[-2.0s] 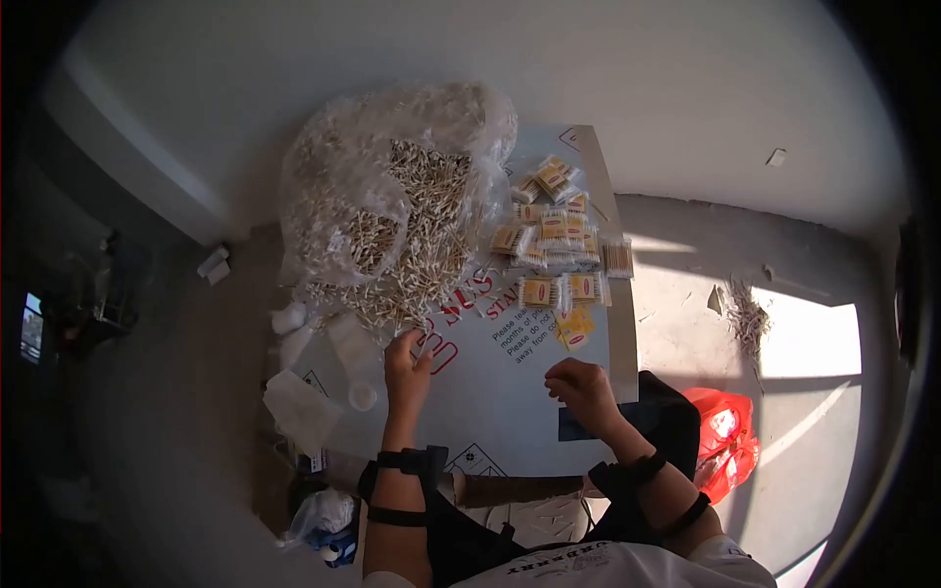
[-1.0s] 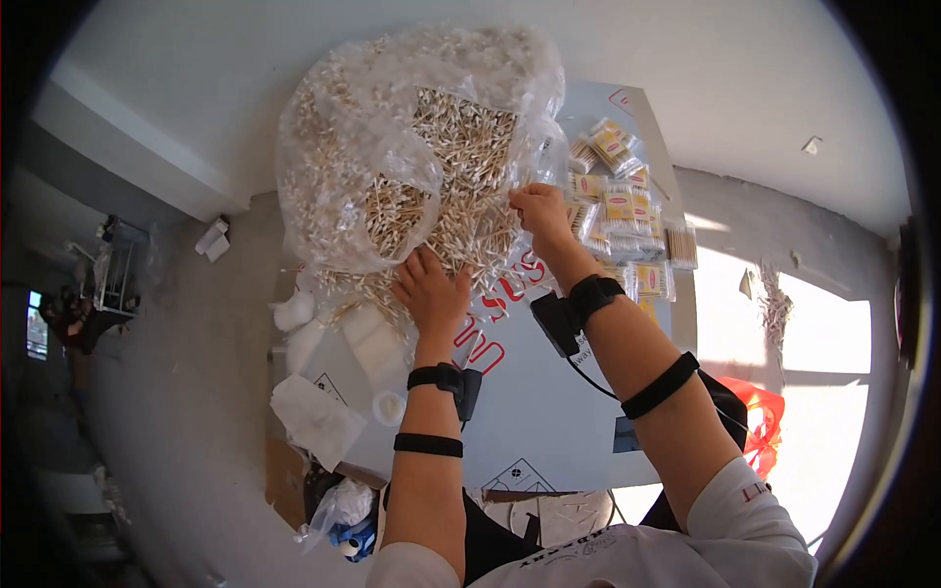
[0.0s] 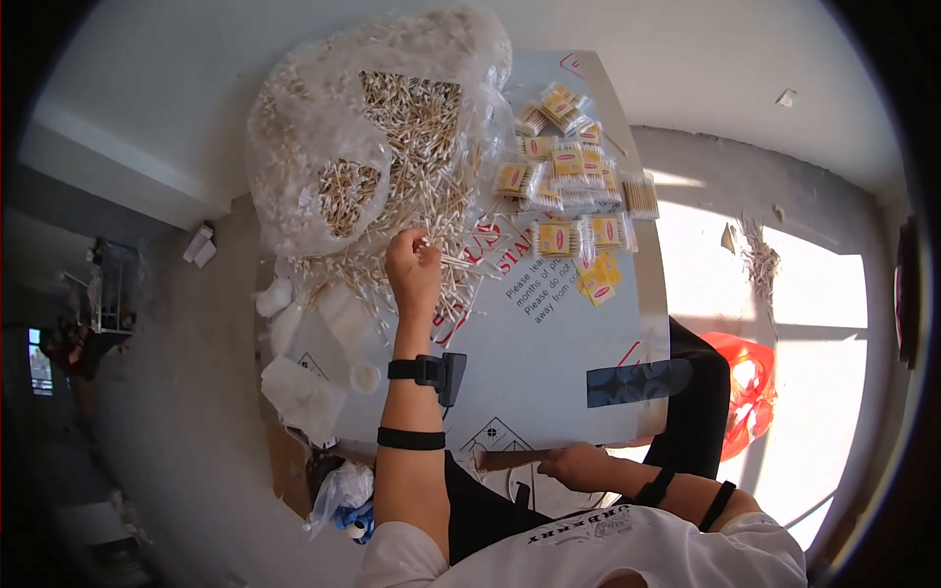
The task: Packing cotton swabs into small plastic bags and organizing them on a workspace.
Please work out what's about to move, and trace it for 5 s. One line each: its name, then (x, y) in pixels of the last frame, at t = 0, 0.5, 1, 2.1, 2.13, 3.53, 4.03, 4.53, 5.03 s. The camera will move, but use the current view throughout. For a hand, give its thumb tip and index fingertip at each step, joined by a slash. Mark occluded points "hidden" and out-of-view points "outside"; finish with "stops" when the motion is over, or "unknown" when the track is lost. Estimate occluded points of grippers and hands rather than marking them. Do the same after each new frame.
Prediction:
heap of loose cotton swabs: (426, 257) (441, 263) (428, 248) (436, 253) (442, 252) (454, 256) stops
small bunch of cotton swabs: hidden hidden hidden hidden hidden (521, 355) (515, 366) (533, 370) (536, 370)
left hand: (437, 247)/(423, 235) (415, 157)/(388, 150) (390, 206)/(390, 203) (472, 305)/(453, 276) (469, 312)/(452, 284) (463, 335)/(457, 315) (466, 366)/(467, 357) (482, 333)/(477, 332) (504, 417)/(498, 414)
right hand: (550, 474)/(547, 473) (550, 474)/(549, 474) (544, 468)/(542, 467) (554, 429)/(551, 427) (557, 419)/(555, 417) (557, 362)/(560, 354) (538, 356)/(539, 346) (561, 370)/(567, 359) (558, 378)/(564, 355)

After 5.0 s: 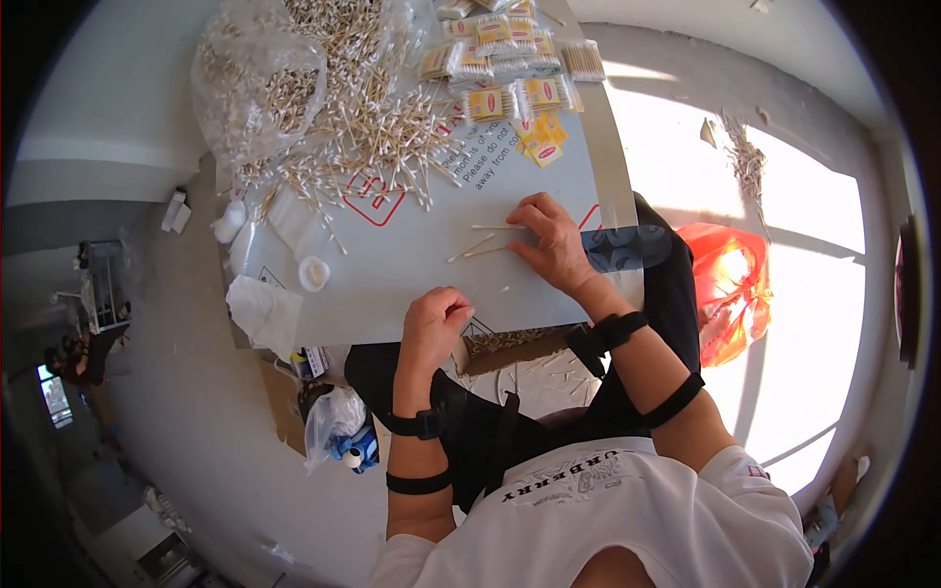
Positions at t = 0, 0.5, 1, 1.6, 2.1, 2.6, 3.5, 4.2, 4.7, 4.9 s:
small bunch of cotton swabs: (485, 244) (481, 258) (476, 261) (483, 257) (495, 248) (485, 250) (493, 239) (496, 247) (497, 232) (494, 236)
left hand: (459, 301)/(453, 299) (430, 212)/(424, 209) (419, 195)/(421, 186) (442, 228)/(433, 220) (463, 240)/(463, 233) (440, 205)/(437, 199) (503, 266)/(464, 226) (514, 278)/(480, 228) (521, 261)/(485, 213) (498, 245)/(456, 208)
right hand: (512, 253)/(514, 226) (508, 254)/(508, 245) (506, 256)/(508, 248) (504, 241)/(511, 224) (480, 188)/(484, 188) (510, 220)/(513, 212) (518, 212)/(504, 198) (541, 211)/(530, 194) (536, 225)/(529, 206) (540, 214)/(531, 194)

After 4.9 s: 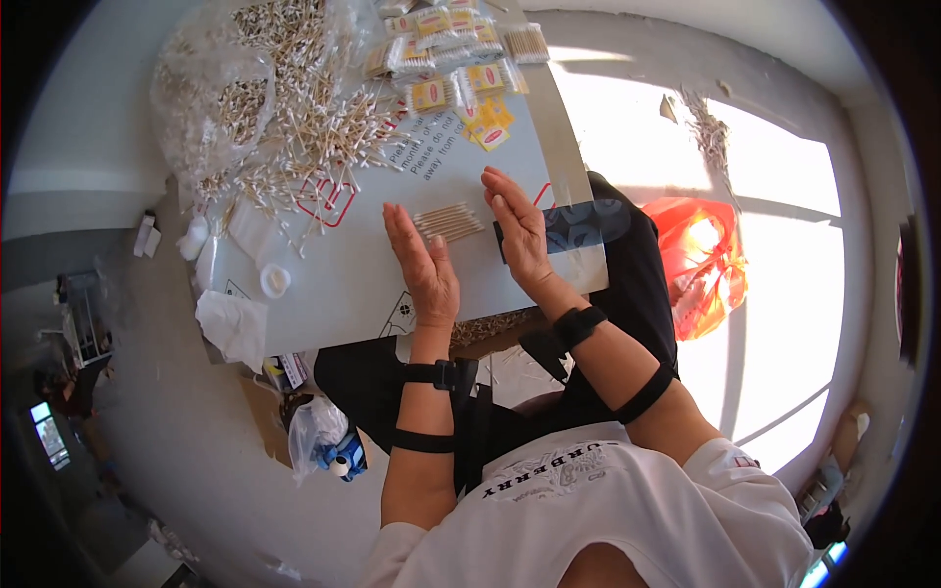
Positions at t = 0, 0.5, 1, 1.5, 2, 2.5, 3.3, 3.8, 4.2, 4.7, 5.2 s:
right hand: (492, 198)/(482, 179) (489, 210)/(484, 197) (484, 230)/(485, 224) (478, 221)/(477, 215) (476, 215)/(475, 209) (468, 205)/(470, 202) (449, 199)/(450, 197) (417, 151)/(425, 148) (456, 174)/(461, 175) (455, 185)/(461, 181) (446, 197)/(444, 192)

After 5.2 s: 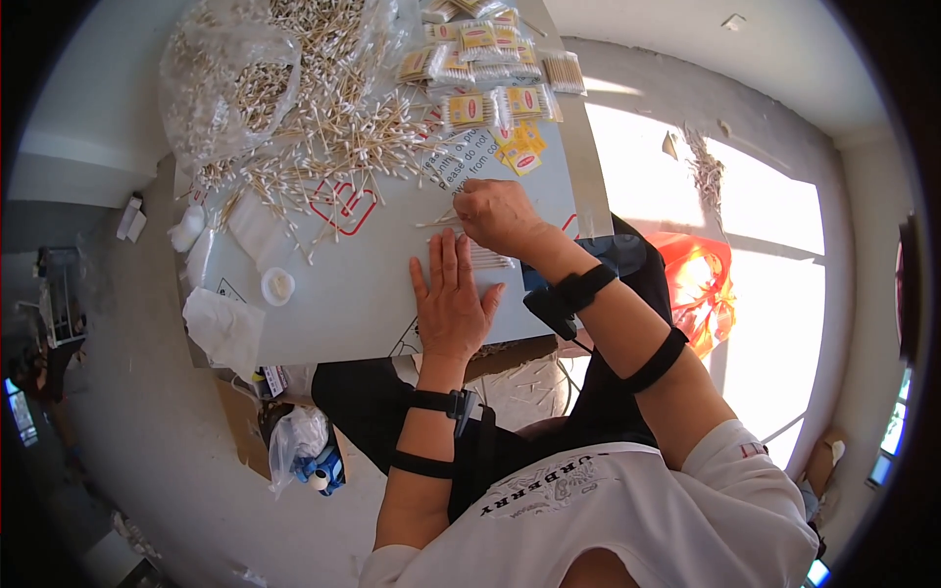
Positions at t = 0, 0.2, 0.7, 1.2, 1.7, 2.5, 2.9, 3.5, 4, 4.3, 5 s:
small bunch of cotton swabs: (479, 253) (482, 247) (479, 246) (485, 244) (488, 255) (497, 260) stops
small clear zip bag: hidden hidden hidden hidden hidden hidden hidden hidden (275, 225) (239, 211) (483, 288)
left hand: (498, 285)/(461, 239) (490, 278)/(453, 233) (443, 241)/(431, 211) (476, 245)/(462, 206) (471, 244)/(457, 210) (508, 281)/(480, 232) unknown
right hand: (470, 216)/(468, 211) (488, 204)/(471, 191) (503, 222)/(492, 202) (504, 215)/(490, 189) (507, 236)/(495, 207) (567, 253)/(572, 247) (600, 275)/(605, 275) (533, 316)/(536, 314) (505, 318)/(507, 316) (484, 313)/(484, 311) (488, 275)/(473, 279)

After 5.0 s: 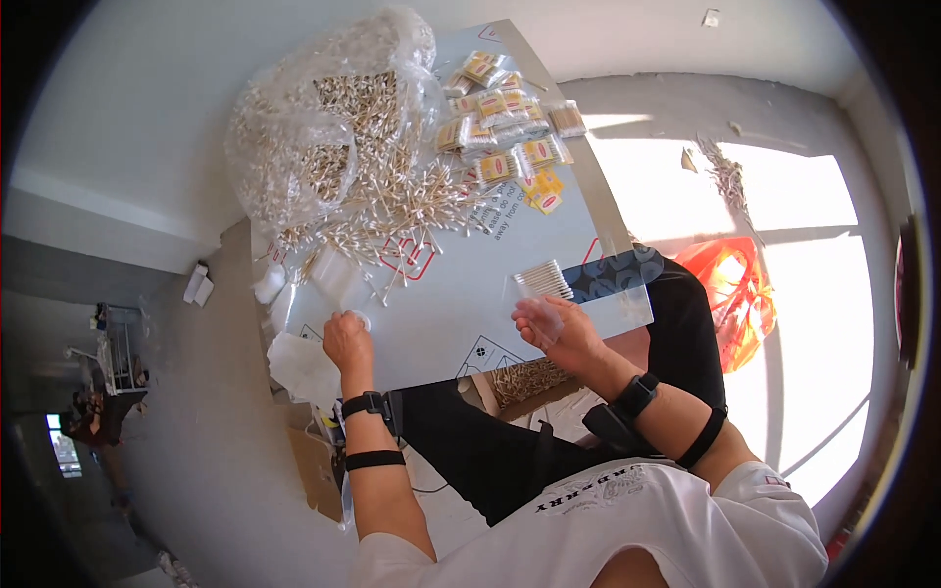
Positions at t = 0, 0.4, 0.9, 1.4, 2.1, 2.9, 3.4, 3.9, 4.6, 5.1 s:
small clear zip bag: (531, 310) (580, 287) (621, 304) (646, 293) (683, 300) (656, 248) (655, 258) (627, 270) (648, 263) (647, 263)
left hand: (357, 323)/(352, 323) (436, 294)/(429, 297) (606, 305)/(601, 309) (651, 312)/(641, 319) (666, 295)/(672, 290) (640, 241)/(644, 236) (631, 250)/(631, 248) (608, 254)/(605, 253) (566, 304)/(531, 264) (574, 299)/(540, 262)
right hand: (533, 299)/(522, 305) (613, 269)/(578, 289) (650, 288)/(634, 295) (652, 307)/(654, 312) (663, 320)/(667, 316) (651, 265)/(646, 271) (642, 275)/(638, 280) (608, 294)/(615, 299) (617, 280)/(627, 279) (615, 279)/(615, 279)

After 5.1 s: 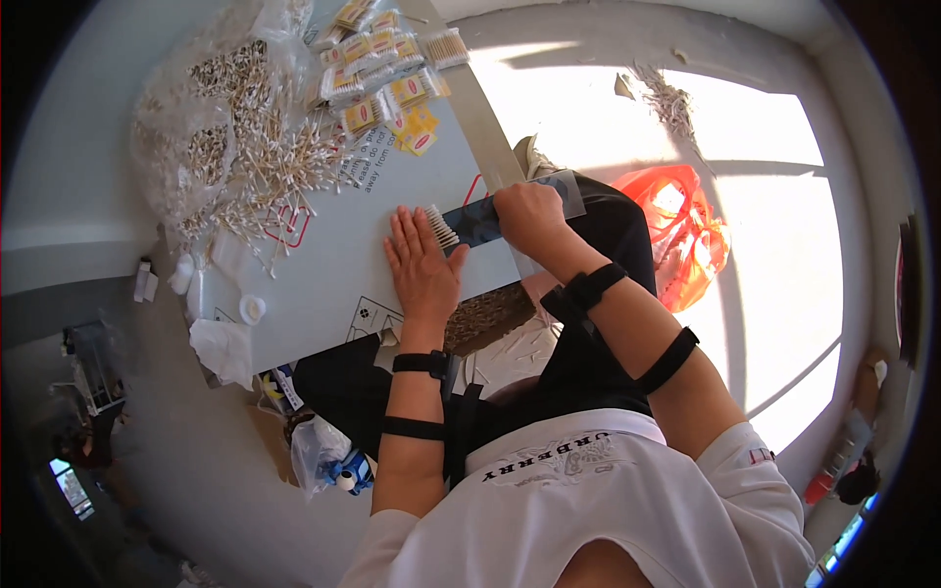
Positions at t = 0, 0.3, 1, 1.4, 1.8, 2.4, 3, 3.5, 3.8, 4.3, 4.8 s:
small bunch of cotton swabs: (432, 231) (475, 222) (497, 209) (501, 205) (500, 214) (504, 214) (509, 211) (512, 211) (508, 209) (507, 207) (516, 210)
left hand: (463, 244)/(418, 210) (503, 235)/(457, 197) (532, 232)/(492, 193) (536, 233)/(503, 191) (478, 212)/(447, 183) unknown
right hand: (511, 217)/(513, 218) (518, 211)/(522, 210) (515, 210)/(525, 211) (514, 209)/(525, 210) (550, 189)/(547, 195) (528, 202)/(528, 200) (536, 211)/(536, 212) (544, 218)/(553, 225) (525, 224)/(537, 224) (524, 216)/(530, 216) (550, 190)/(544, 197)

